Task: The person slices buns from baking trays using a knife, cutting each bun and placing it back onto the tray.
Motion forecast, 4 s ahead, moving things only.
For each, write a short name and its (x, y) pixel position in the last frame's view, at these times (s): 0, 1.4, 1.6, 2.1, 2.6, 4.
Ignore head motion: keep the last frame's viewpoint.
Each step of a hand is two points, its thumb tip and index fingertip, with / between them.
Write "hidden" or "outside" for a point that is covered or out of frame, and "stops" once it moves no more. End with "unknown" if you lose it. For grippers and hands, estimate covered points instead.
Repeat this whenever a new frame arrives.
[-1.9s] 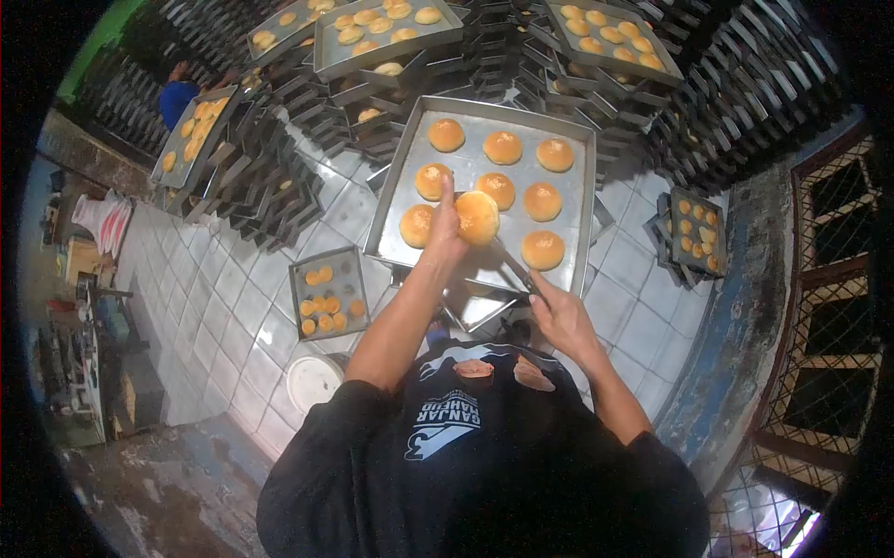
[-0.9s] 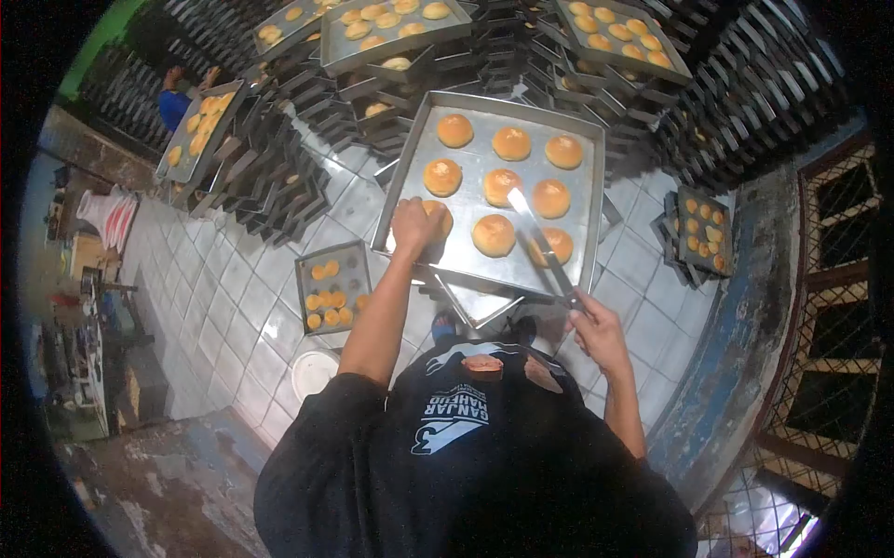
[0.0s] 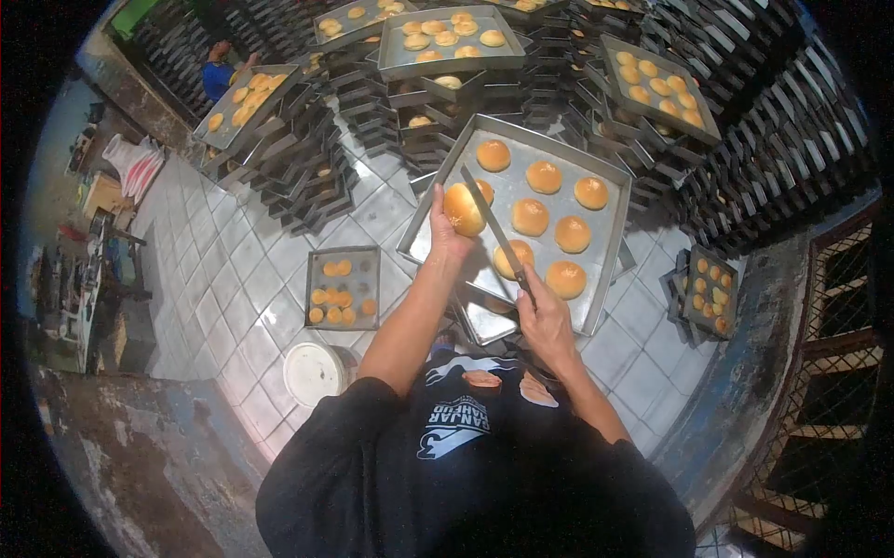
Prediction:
long knife with black handle: (499, 234) (513, 237) (514, 257) (507, 250) (499, 253) (549, 285)
round golden bun: (464, 209) (491, 233) (477, 233) (489, 236) (488, 232) (444, 232)
left hand: (435, 183)/(463, 184) (481, 197)/(490, 198) (466, 198)/(479, 202) (476, 203)/(490, 208) (469, 197)/(489, 206) (472, 177)/(458, 182)
right hand: (525, 296)/(528, 265) (538, 282)/(535, 257) (548, 304)/(545, 277) (531, 291)/(529, 266) (518, 282)/(521, 259) (567, 339)/(569, 322)

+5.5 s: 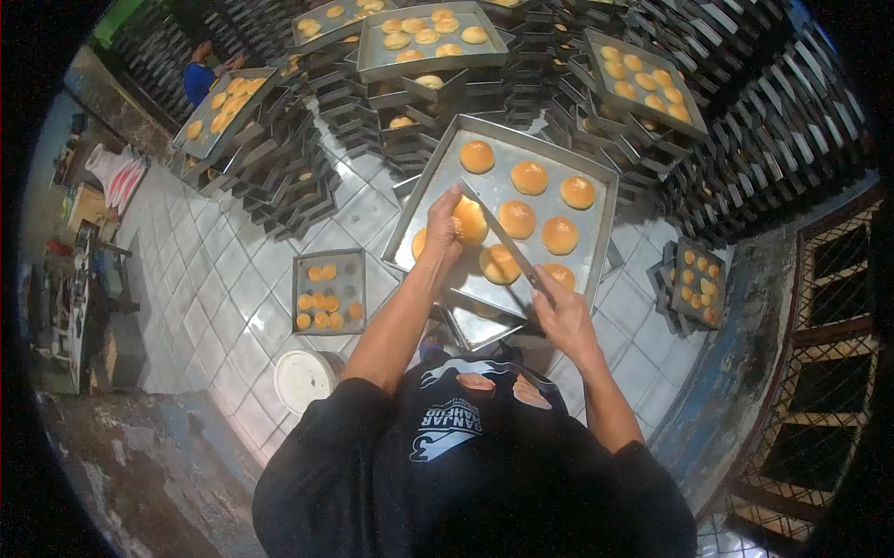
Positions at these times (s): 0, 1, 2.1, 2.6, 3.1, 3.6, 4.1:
long knife with black handle: (506, 241) (488, 237) (487, 243) (543, 282) (557, 282) (513, 173) (501, 216)
round golden bun: (467, 220) (491, 244) (475, 217) (452, 204) (444, 201) stops
round golden bun: (476, 156) (476, 156) (476, 156) (476, 156) (493, 161) (491, 198) (468, 201)
left hand: (455, 185)/(467, 193) (489, 209)/(490, 211) (458, 177)/(468, 192) (446, 162)/(436, 165) (504, 168)/(491, 145) (470, 171)/(489, 175) (457, 174)/(463, 177)
right hand: (538, 294)/(540, 269) (522, 286)/(520, 262) (509, 283)/(512, 263) (560, 335)/(563, 318) (565, 339)/(570, 319) (535, 228)/(541, 204) (532, 274)/(536, 248)

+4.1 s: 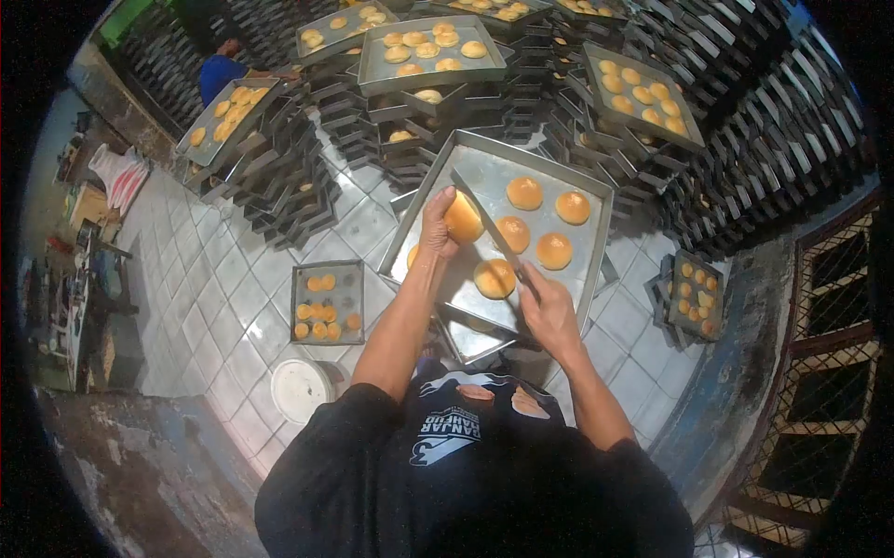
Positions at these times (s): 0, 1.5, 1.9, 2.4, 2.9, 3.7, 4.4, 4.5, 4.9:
long knife with black handle: (493, 232) (503, 256) (507, 266) (511, 267) (498, 250) (506, 285) (501, 284) stops
round golden bun: (462, 216) (481, 262) (477, 260) (476, 256) (485, 263) (476, 263) (471, 252) stops
left hand: (451, 190)/(458, 192) (486, 238)/(487, 221) (481, 233)/(481, 217) (465, 224)/(478, 220) (485, 231)/(482, 225) (474, 225)/(476, 226) (456, 212)/(468, 222) (461, 218)/(474, 228) (453, 217)/(470, 225)
right hand: (523, 289)/(528, 264) (540, 306)/(538, 281) (546, 311)/(542, 284) (540, 311)/(540, 288) (523, 290)/(522, 268) (532, 327)/(533, 302) (521, 324)/(525, 301) (517, 324)/(521, 301) (511, 321)/(514, 299)

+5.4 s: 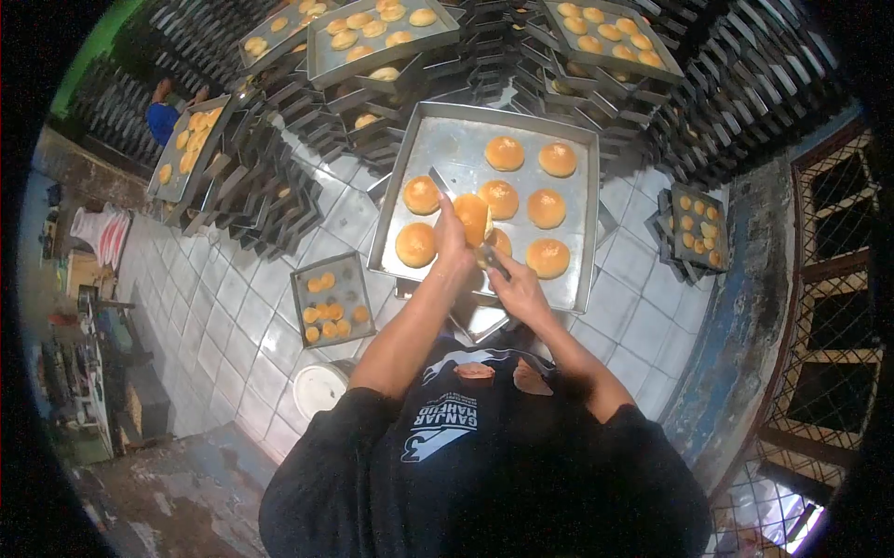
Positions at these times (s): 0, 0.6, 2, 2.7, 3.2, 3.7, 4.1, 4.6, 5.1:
long knife with black handle: (475, 240) (526, 258) (502, 238) (506, 232) (503, 234) (503, 220) (501, 221) (495, 224) (492, 223)
round golden bun: (471, 219) (431, 157) stops
round golden bun: (499, 199) (499, 199) (463, 206) (483, 227) (487, 234) (496, 231) (499, 232) (493, 222) (487, 209)
left hand: (439, 195)/(462, 200) (412, 133)/(418, 142) (438, 181)/(462, 184) (472, 197)/(480, 201) (475, 202)/(484, 208) (485, 199)/(493, 206) (486, 196)/(496, 205) (471, 186)/(488, 195) (458, 176)/(483, 185)
right hand: (491, 272)/(492, 249) (547, 312)/(543, 294) (530, 302)/(535, 271) (531, 300)/(535, 273) (527, 287)/(529, 260) (525, 270)/(528, 243) (522, 271)/(523, 244) (514, 270)/(517, 246) (510, 264)/(511, 240)

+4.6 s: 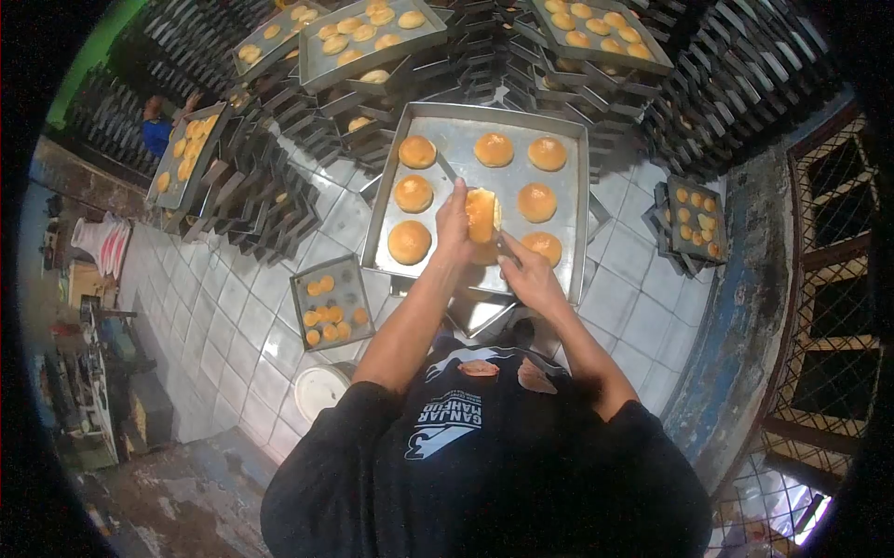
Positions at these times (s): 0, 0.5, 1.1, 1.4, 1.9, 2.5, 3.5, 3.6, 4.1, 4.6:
long knife with black handle: (482, 218) (480, 217) (543, 238) (526, 231) (545, 236) (581, 242) (517, 240) (517, 228) (512, 225) (515, 236)
round golden bun: (483, 251) (483, 251) (484, 245) (488, 269) (451, 246) (440, 246) stops
round golden bun: (482, 216) (476, 203) (476, 192) stops
round golden bun: (541, 250) (541, 250) (541, 250) (541, 250) (541, 250) (558, 273) (481, 224) (494, 231) (494, 236) (483, 226)
left hand: (458, 182)/(476, 190) (446, 172)/(471, 181) (486, 219)/(463, 211) (500, 260)/(479, 239) (461, 253)/(458, 227) (568, 284)/(559, 258) (451, 186)/(481, 191) (468, 188)/(494, 196) (470, 194)/(492, 201) (445, 201)/(475, 201)
right hand: (503, 262)/(506, 238) (498, 256)/(500, 233) (561, 296)/(559, 275) (549, 287)/(548, 265) (563, 293)/(563, 268) (589, 306)/(594, 281) (544, 304)/(547, 277) (544, 291)/(546, 264) (537, 285)/(541, 259) (540, 295)/(543, 270)

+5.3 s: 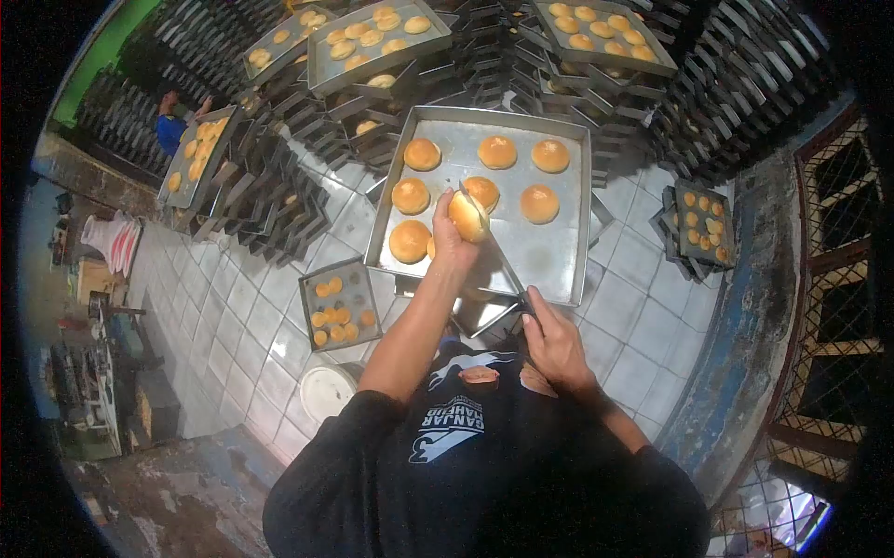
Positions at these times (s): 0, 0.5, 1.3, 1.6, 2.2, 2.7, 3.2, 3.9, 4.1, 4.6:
long knife with black handle: (497, 251) (496, 237) (499, 232) (506, 228) (510, 237) (515, 244) (608, 318) (603, 232) (569, 204) (524, 219)
round golden bun: (468, 216) (476, 218) (488, 223) (505, 230) (506, 227) (518, 238) (531, 255) (544, 258) stops
round golden bun: (539, 204) (539, 204) (539, 204) (539, 204) (539, 204) (539, 204) (539, 204) (561, 215) (520, 196) (492, 188)
left hand: (445, 188)/(463, 192) (457, 186)/(470, 186) (467, 196)/(483, 198) (483, 207)/(499, 206) (474, 201)/(499, 201) (486, 215)/(513, 216) (504, 220)/(525, 231) (571, 222)/(556, 196) (501, 173)/(518, 178) (465, 161)/(487, 169)
right hand: (528, 318)/(532, 285) (525, 304)/(529, 271) (525, 288)/(529, 259) (529, 288)/(534, 261) (534, 291)/(540, 265) (531, 295)/(538, 270) (631, 377)/(628, 360) (610, 298)/(609, 278) (582, 270)/(588, 246) (545, 287)/(549, 263)

